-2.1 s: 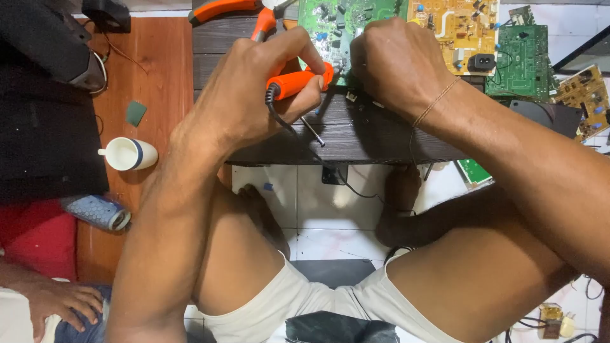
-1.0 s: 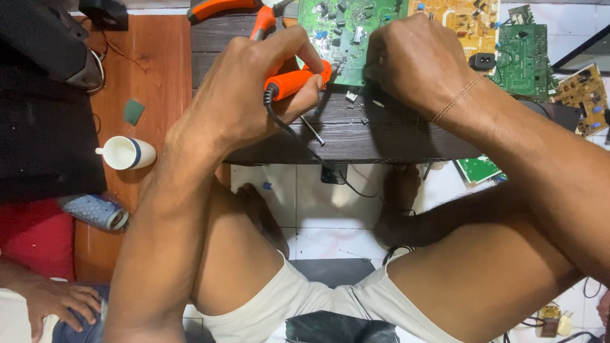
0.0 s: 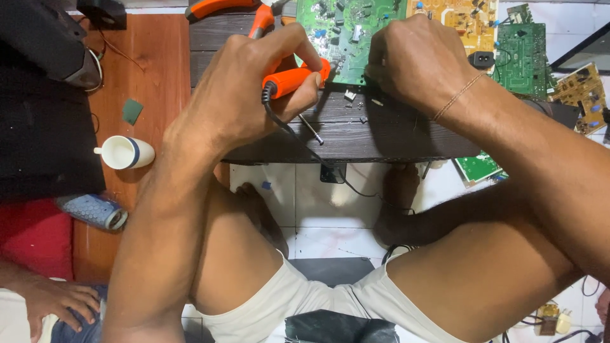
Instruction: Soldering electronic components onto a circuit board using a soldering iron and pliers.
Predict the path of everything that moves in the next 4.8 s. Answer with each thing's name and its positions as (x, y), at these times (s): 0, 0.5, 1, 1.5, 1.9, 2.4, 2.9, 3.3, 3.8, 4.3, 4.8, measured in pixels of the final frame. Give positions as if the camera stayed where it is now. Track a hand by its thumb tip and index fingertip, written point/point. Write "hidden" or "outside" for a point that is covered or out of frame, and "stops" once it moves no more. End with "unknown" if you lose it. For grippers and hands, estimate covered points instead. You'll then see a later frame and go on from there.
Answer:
orange soldering iron: (297, 79) (299, 81) (297, 78) (270, 34) (250, 10) (270, 1) (276, 30) (307, 69) (307, 76) (316, 60) (326, 58)
left hand: (308, 82)/(312, 73) (317, 82)/(314, 74) (306, 82)/(312, 72) (291, 17)/(286, 12) outside outside (295, 13)/(297, 5) (324, 64)/(316, 56) (321, 74)/(316, 56) (332, 55)/(326, 43) (339, 51)/(333, 41)
right hand: (371, 70)/(378, 65) (372, 71)/(380, 67) (373, 73)/(381, 68) (386, 83)/(389, 73) (399, 80)/(390, 77) (435, 51)/(442, 32) (434, 34)/(450, 19) (433, 40)/(453, 22) (395, 100)/(382, 93) (367, 120)/(375, 113) (365, 112)/(351, 93)

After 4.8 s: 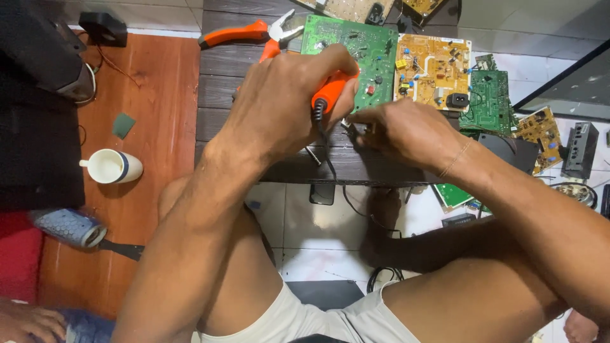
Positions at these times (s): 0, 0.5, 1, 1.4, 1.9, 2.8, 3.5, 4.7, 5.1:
orange soldering iron: (335, 90) (336, 93) (332, 93) (337, 91) (341, 93) (323, 84) (328, 84) (341, 73) (339, 76)
left hand: (348, 84)/(342, 75) (344, 90)/(336, 85) (338, 92)/(338, 86) (353, 88)/(340, 84) (351, 90)/(343, 83) (340, 80)/(329, 76) (345, 82)/(338, 71) (361, 70)/(357, 67) (357, 75)/(355, 68)
right hand: (361, 137)/(347, 120) (385, 142)/(355, 122) (387, 141)/(345, 122) (405, 152)/(367, 125) (368, 140)/(363, 126) (382, 99)/(382, 96) (389, 105)/(382, 96) (376, 115)/(377, 112) (366, 126)/(360, 127)

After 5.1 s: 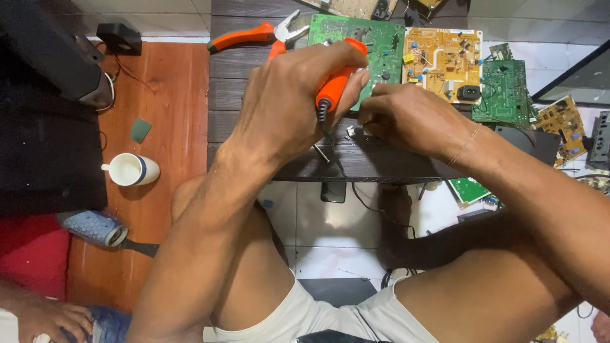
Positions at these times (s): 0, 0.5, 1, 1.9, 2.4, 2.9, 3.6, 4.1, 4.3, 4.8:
orange soldering iron: (341, 76) (342, 75) (340, 75) (358, 84) (387, 85) (356, 80) (345, 75) (340, 85) (338, 86) (335, 87)
left hand: (359, 75)/(357, 68) (359, 75)/(356, 70) (358, 77)/(356, 68) (378, 84)/(382, 78) (410, 82)/(411, 78) (381, 76)/(383, 63) (371, 74)/(373, 62) (368, 83)/(366, 77) (364, 85)/(362, 78) (361, 83)/(357, 82)
right hand: (373, 124)/(368, 125) (356, 147)/(348, 142) (350, 138)/(354, 131) (319, 88)/(303, 99) (251, 162)/(251, 162) (303, 120)/(279, 110) (392, 84)/(378, 80) (391, 90)/(395, 75) (389, 88)/(394, 75) (390, 74)/(392, 65)

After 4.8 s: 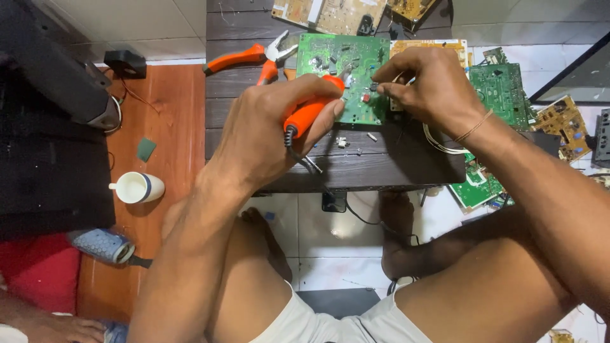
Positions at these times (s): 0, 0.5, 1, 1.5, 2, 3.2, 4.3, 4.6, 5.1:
orange soldering iron: (315, 107) (311, 107) (309, 106) (308, 107) (310, 111) (306, 104) stops
small dark electronic component: (374, 87) (370, 78) (365, 80) (362, 82) (364, 73) (378, 60) (372, 68) (372, 63) (373, 68)
left hand: (338, 102)/(335, 101) (334, 104)/(331, 96) (330, 102)/(326, 96) (331, 102)/(326, 98) (330, 105)/(328, 101) (327, 101)/(324, 92) (318, 98)/(319, 87) stops
right hand: (375, 87)/(377, 79) (371, 79)/(372, 75) (364, 84)/(366, 82) (362, 78)/(376, 76) (370, 75)/(361, 76) (377, 63)/(378, 62) (371, 73)/(374, 67) (372, 67)/(373, 63) (374, 65)/(369, 63)

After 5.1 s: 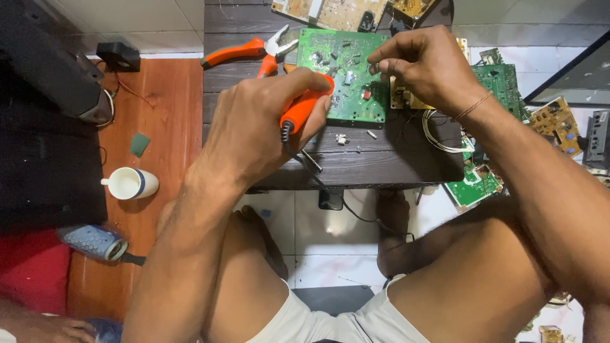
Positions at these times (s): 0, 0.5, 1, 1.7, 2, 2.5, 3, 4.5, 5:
small dark electronic component: (374, 69) (369, 74) (363, 72) (375, 65) (371, 65) (376, 56) hidden hidden hidden
right hand: (375, 65)/(370, 64) (373, 69)/(367, 69) (367, 69)/(362, 69) (378, 65)/(370, 61) (377, 67)/(369, 63) (379, 52)/(386, 54) (372, 79)/(372, 73) (385, 73)/(380, 68) (410, 135)/(401, 129)

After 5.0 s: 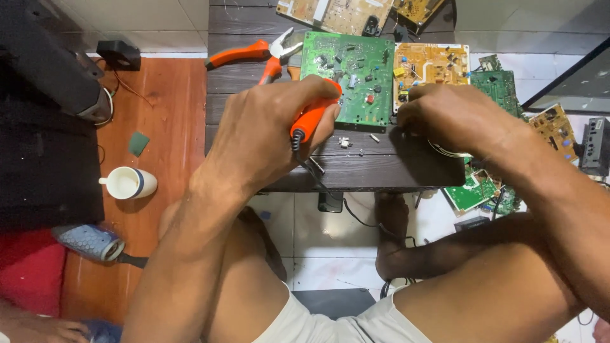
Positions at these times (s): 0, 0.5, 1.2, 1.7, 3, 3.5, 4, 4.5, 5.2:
orange soldering iron: (315, 112) (317, 113) (313, 115) (312, 117) (317, 117) (320, 118) (320, 119) (329, 107) (328, 89)
left hand: (331, 109)/(329, 96) (329, 111)/(330, 98) (326, 113)/(325, 100) (326, 114)/(325, 102) (330, 114)/(328, 104) (334, 115)/(332, 104) (332, 116)/(331, 104) (340, 105)/(334, 101) (344, 87)/(336, 85)
right hand: (413, 137)/(403, 131) (404, 131)/(410, 127) (404, 129)/(407, 124) (426, 125)/(416, 119) (435, 118)/(439, 115) (434, 92)/(427, 87) (440, 105)/(421, 102) (423, 90)/(409, 80) (395, 92)/(381, 87)

